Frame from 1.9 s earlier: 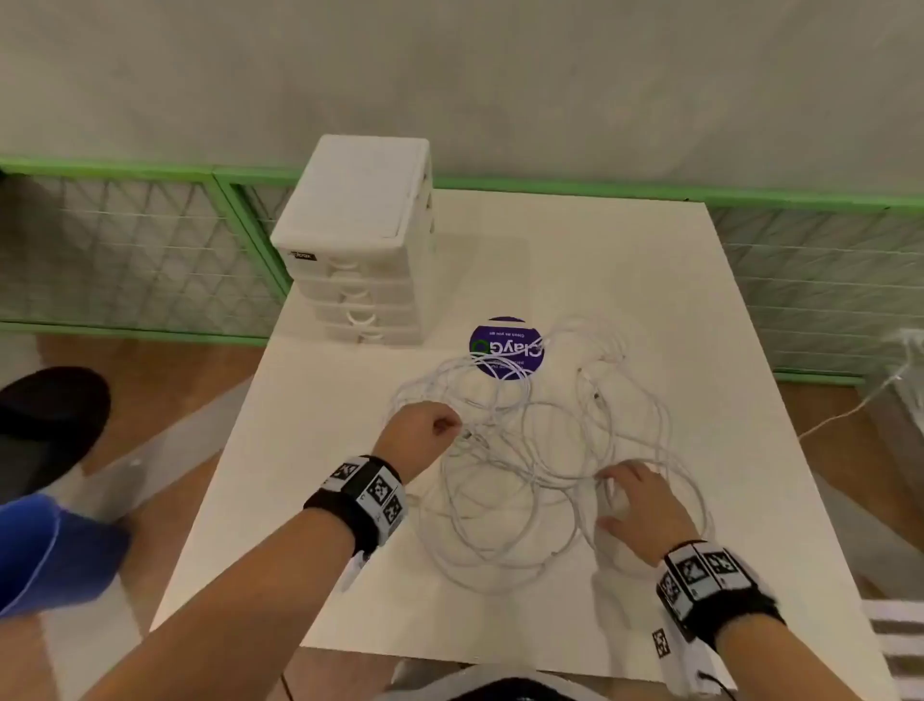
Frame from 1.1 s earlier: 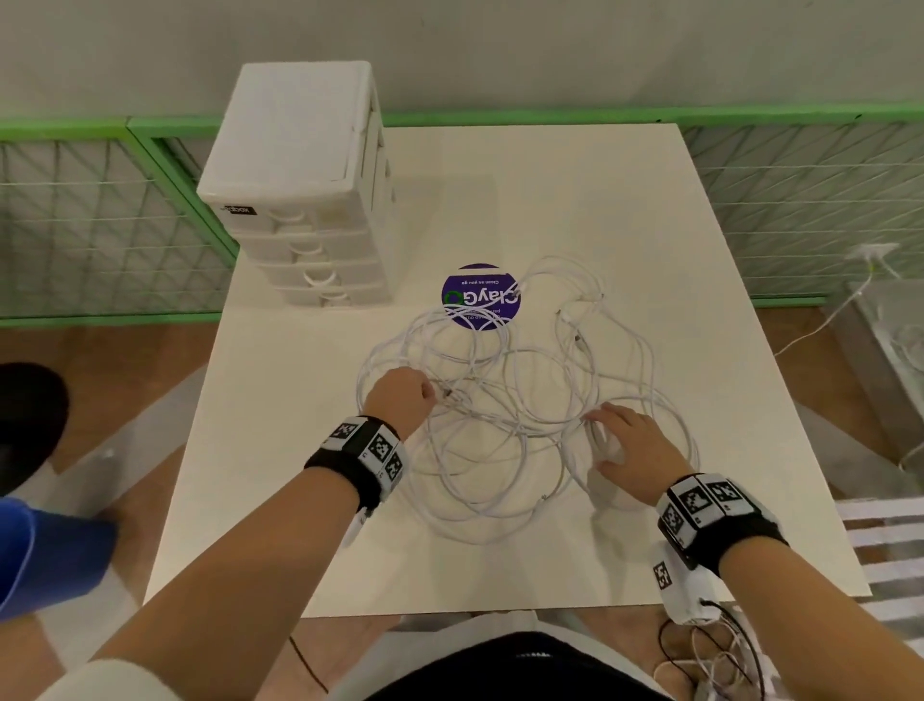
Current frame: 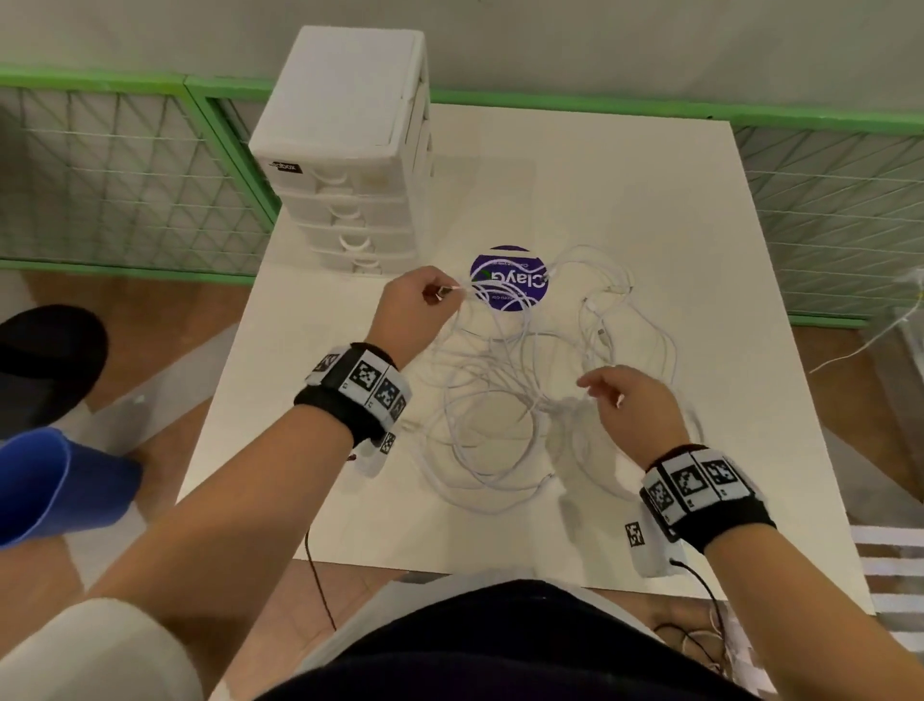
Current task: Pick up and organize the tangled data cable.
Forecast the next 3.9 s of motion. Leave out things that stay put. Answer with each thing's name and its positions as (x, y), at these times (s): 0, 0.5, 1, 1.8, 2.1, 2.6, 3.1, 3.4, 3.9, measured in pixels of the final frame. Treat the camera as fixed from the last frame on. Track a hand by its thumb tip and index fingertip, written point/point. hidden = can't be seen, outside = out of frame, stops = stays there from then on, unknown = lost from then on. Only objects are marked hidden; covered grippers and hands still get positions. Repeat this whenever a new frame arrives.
tangled white data cable bundle: (531, 379) (538, 369) (537, 369) (515, 388) (520, 385) (527, 383) (536, 383) (544, 384) (527, 370)
left hand: (457, 291)/(453, 293) (441, 284)/(440, 285) (424, 301)/(432, 320) (511, 308)/(526, 326) (532, 329)/(527, 351) (536, 342)/(524, 352) (528, 316)/(505, 343) (562, 306)/(546, 302) (527, 273)/(534, 268)
right hand: (604, 391)/(578, 383) (489, 440)/(479, 432) (411, 431)/(417, 414) (518, 325)/(518, 307) (642, 396)/(646, 382) (691, 461)/(709, 460) (669, 389)/(668, 381) (573, 329)/(564, 323) (546, 301)/(515, 270)

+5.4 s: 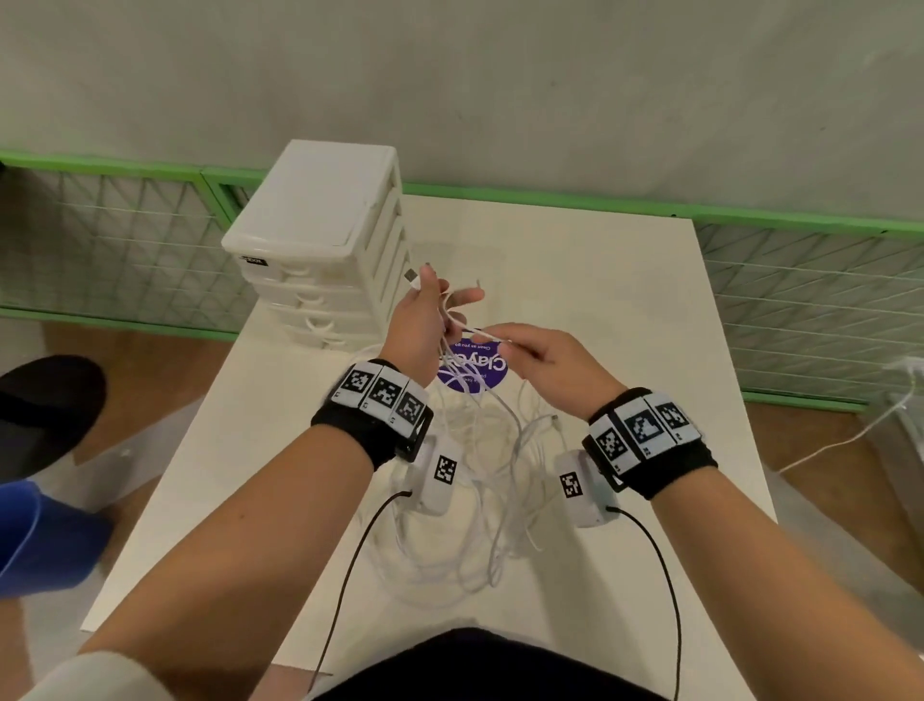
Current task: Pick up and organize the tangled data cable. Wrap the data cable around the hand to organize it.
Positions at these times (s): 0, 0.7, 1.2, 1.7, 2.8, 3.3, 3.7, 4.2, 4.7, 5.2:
tangled white data cable bundle: (474, 455) (453, 483) (446, 490) (446, 495) (470, 483) (465, 464) (531, 357) (473, 424) (444, 446) (442, 457)
left hand: (424, 262)/(446, 290) (459, 292)/(496, 340) (446, 302)/(473, 363) (419, 267)/(454, 320) (488, 316)/(439, 365) (432, 218)/(393, 295) (418, 221)/(390, 305) (487, 235)/(454, 315) (412, 235)/(391, 305) (446, 243)/(425, 340)
right hand: (499, 343)/(474, 333) (476, 321)/(466, 332) (458, 353)/(452, 350) (437, 369)/(435, 330) (476, 362)/(494, 371) (486, 423)/(478, 418) (499, 408)/(573, 349) (466, 319)/(458, 326) (471, 287)/(453, 261) (466, 279)/(447, 308)

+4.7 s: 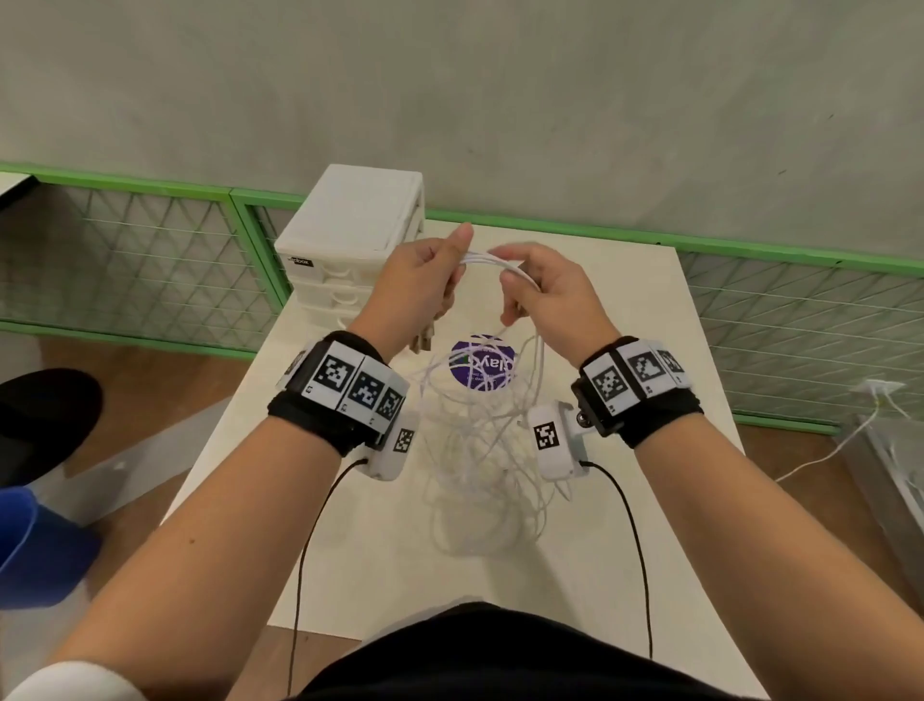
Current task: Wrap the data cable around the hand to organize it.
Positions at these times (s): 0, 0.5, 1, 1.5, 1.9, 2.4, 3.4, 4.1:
tangled white data cable bundle: (484, 405) (485, 409) (476, 414) (494, 435) (493, 409) (497, 387) (483, 397) (484, 393)
left hand: (466, 227)/(447, 281) (496, 231)/(485, 300) (411, 161)/(438, 155) (486, 321)/(452, 360) (490, 308)/(452, 325) (481, 295)/(440, 309) (495, 275)/(462, 312) (473, 260)/(443, 299)
right hand: (506, 274)/(494, 252) (503, 267)/(487, 289) (453, 373)/(452, 382) (491, 339)/(477, 333) (500, 360)/(505, 339) (514, 335)/(533, 336) (497, 349)/(505, 293) (543, 338)/(539, 304)

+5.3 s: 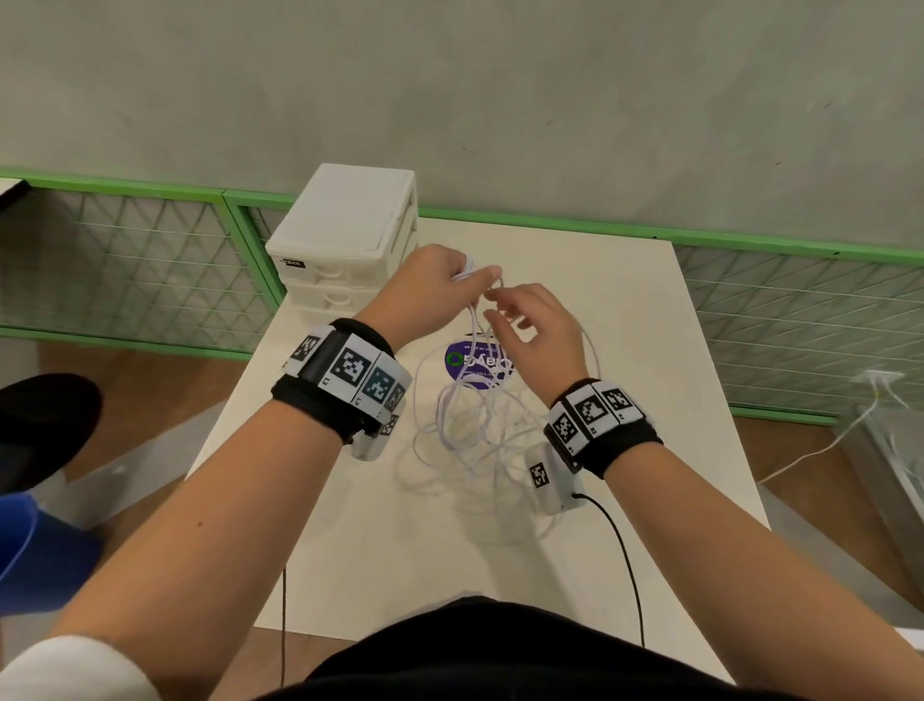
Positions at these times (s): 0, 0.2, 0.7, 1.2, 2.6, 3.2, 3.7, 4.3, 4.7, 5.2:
tangled white data cable bundle: (484, 397) (484, 396) (495, 381) (480, 396) (511, 381) (518, 375) (502, 381) (503, 387) (515, 395) (505, 393)
left hand: (496, 264)/(468, 305) (512, 265)/(483, 304) (457, 193)/(440, 248) (505, 210)/(482, 255) (514, 265)/(461, 318) (519, 220)/(518, 273) (406, 129)/(411, 162) (535, 194)/(524, 231) (496, 247)/(475, 301) (460, 140)/(510, 168)
right hand: (493, 307)/(487, 295) (483, 331)/(483, 303) (508, 373)/(509, 344) (502, 322)/(478, 316) (526, 269)/(517, 266) (505, 324)/(504, 325) (563, 369)/(549, 367) (486, 316)/(507, 270) (559, 249)/(548, 248) (479, 336)/(472, 349)

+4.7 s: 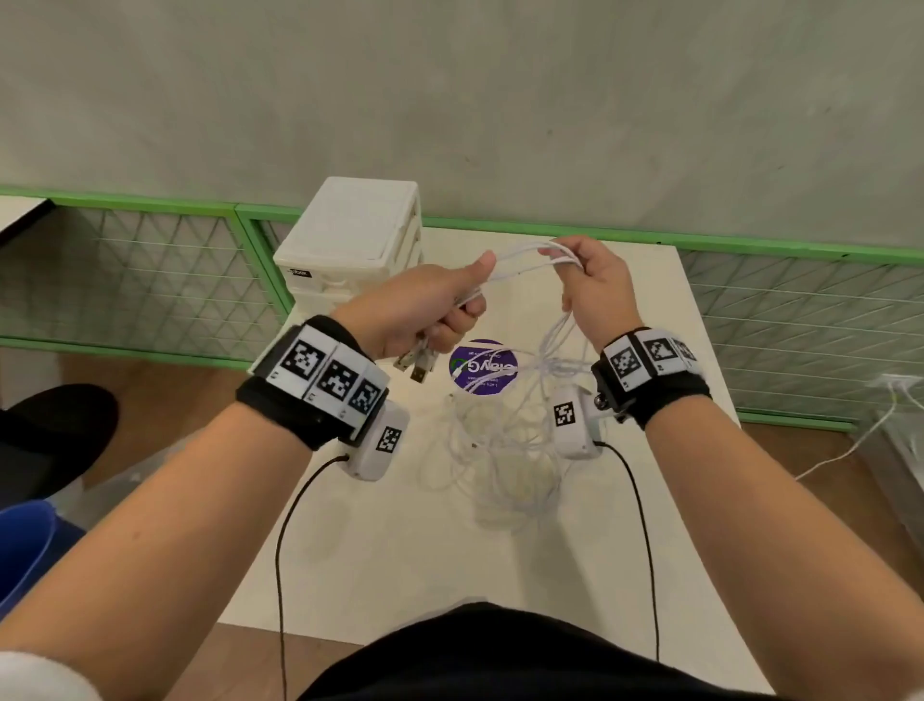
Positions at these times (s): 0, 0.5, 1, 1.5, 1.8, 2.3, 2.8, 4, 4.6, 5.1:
tangled white data cable bundle: (513, 397) (502, 396) (494, 414) (489, 411) (495, 411) (498, 396) (506, 382) (519, 371) (510, 379) (519, 387)
left hand: (491, 253)/(471, 306) (453, 151)/(499, 177) (455, 283)/(444, 308) (491, 303)/(460, 330) (510, 326)/(443, 327) (468, 307)/(427, 315) (480, 278)/(466, 314) (487, 293)/(470, 329) (482, 278)/(484, 305) (485, 306)/(477, 331)
right hand: (555, 255)/(544, 254) (479, 340)/(471, 353) (486, 343)/(469, 346) (507, 351)/(511, 348) (518, 331)/(512, 338) (521, 320)/(528, 304) (530, 303)/(528, 323) (524, 280)/(502, 299) (534, 312)/(517, 302) (510, 319)/(504, 311)

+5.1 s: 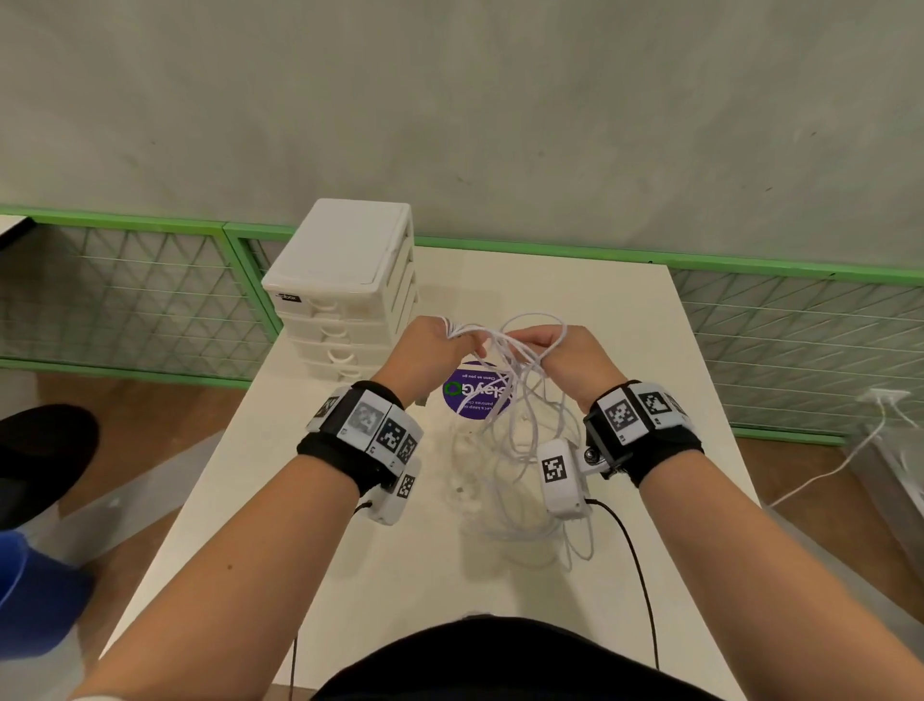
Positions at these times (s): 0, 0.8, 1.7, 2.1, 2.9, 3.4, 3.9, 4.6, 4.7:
tangled white data cable bundle: (517, 419) (501, 426) (505, 436) (506, 430) (502, 416) (495, 432) (507, 426) stops
left hand: (481, 335)/(473, 362) (459, 358)/(441, 363) (464, 350)/(425, 347) (460, 358)/(420, 362) (445, 345)/(412, 356) (447, 338)/(417, 354) (459, 335)/(451, 373) (459, 334)/(447, 366) (464, 333)/(459, 367)
right hand: (507, 348)/(500, 339) (514, 309)/(502, 298) (528, 397)/(533, 386) (527, 348)/(529, 344) (595, 308)/(591, 293) (581, 342)/(579, 324) (560, 297)/(561, 305) (580, 334)/(594, 316) (574, 334)/(597, 315)

